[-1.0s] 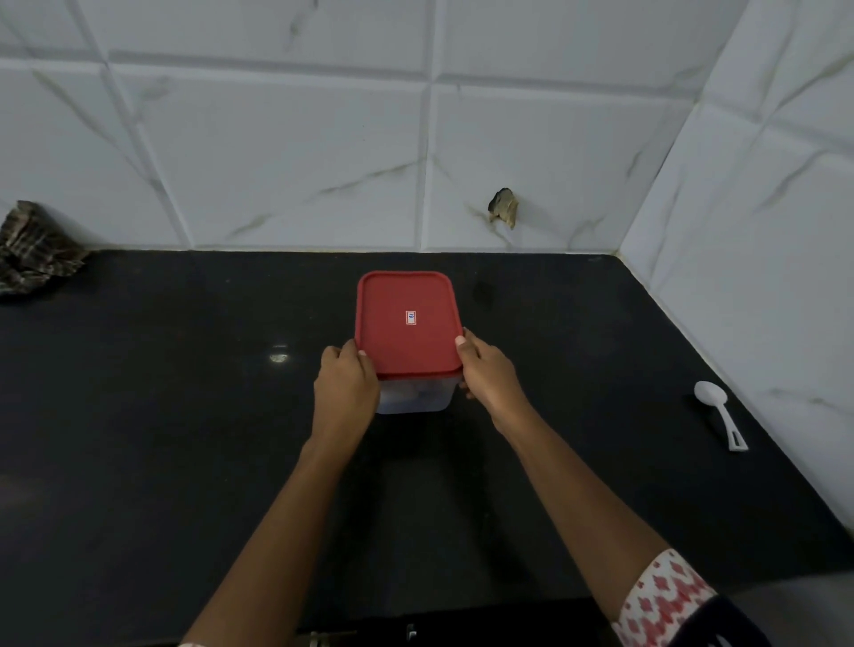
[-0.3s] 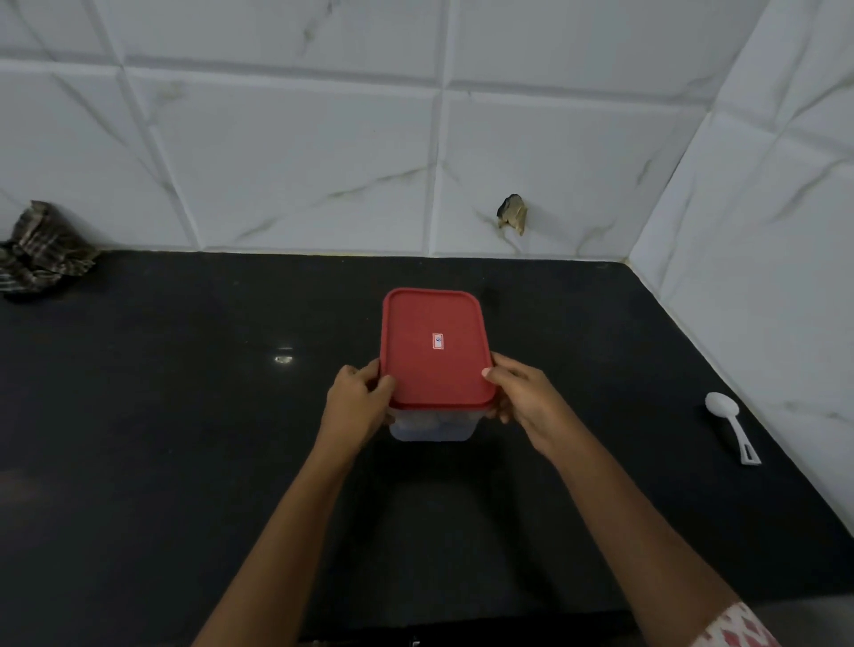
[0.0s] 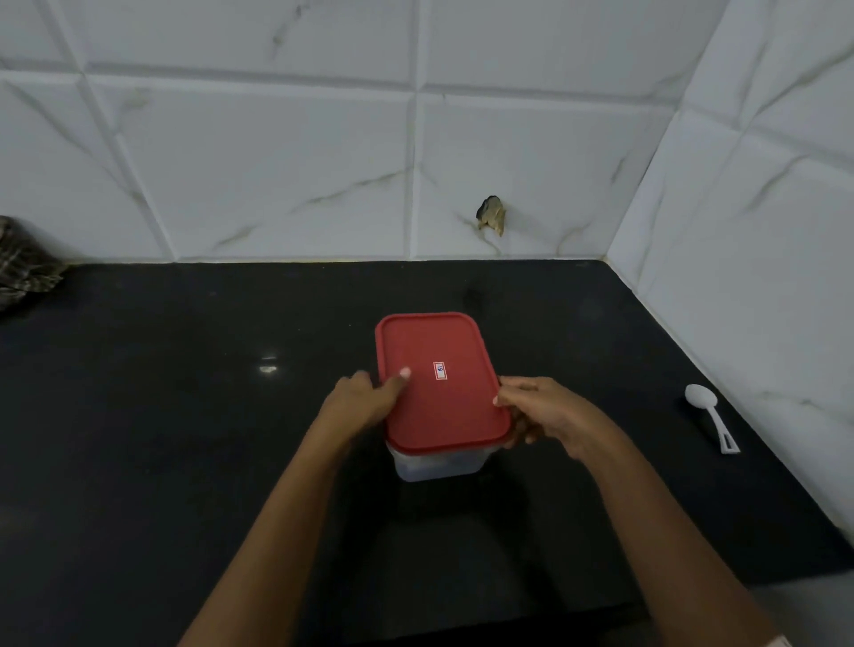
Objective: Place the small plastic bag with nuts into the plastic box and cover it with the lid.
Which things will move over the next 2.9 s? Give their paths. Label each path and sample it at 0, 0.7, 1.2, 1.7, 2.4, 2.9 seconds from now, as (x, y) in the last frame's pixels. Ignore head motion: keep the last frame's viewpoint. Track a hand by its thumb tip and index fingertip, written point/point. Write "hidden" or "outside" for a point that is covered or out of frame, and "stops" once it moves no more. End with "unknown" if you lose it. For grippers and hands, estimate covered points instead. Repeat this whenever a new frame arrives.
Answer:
white plastic spoon: (711, 414) (711, 414) (711, 414) (711, 414) (718, 411) (673, 385)
left hand: (406, 364)/(378, 379) (377, 318)/(388, 330) (387, 354)/(382, 359) (395, 348)/(362, 330) (707, 419)/(689, 403) (663, 393)/(669, 373)
right hand: (492, 397)/(473, 388) (471, 318)/(452, 322) (482, 349)/(466, 338) (508, 349)/(499, 341) (738, 406)/(721, 402) (689, 396)/(673, 372)

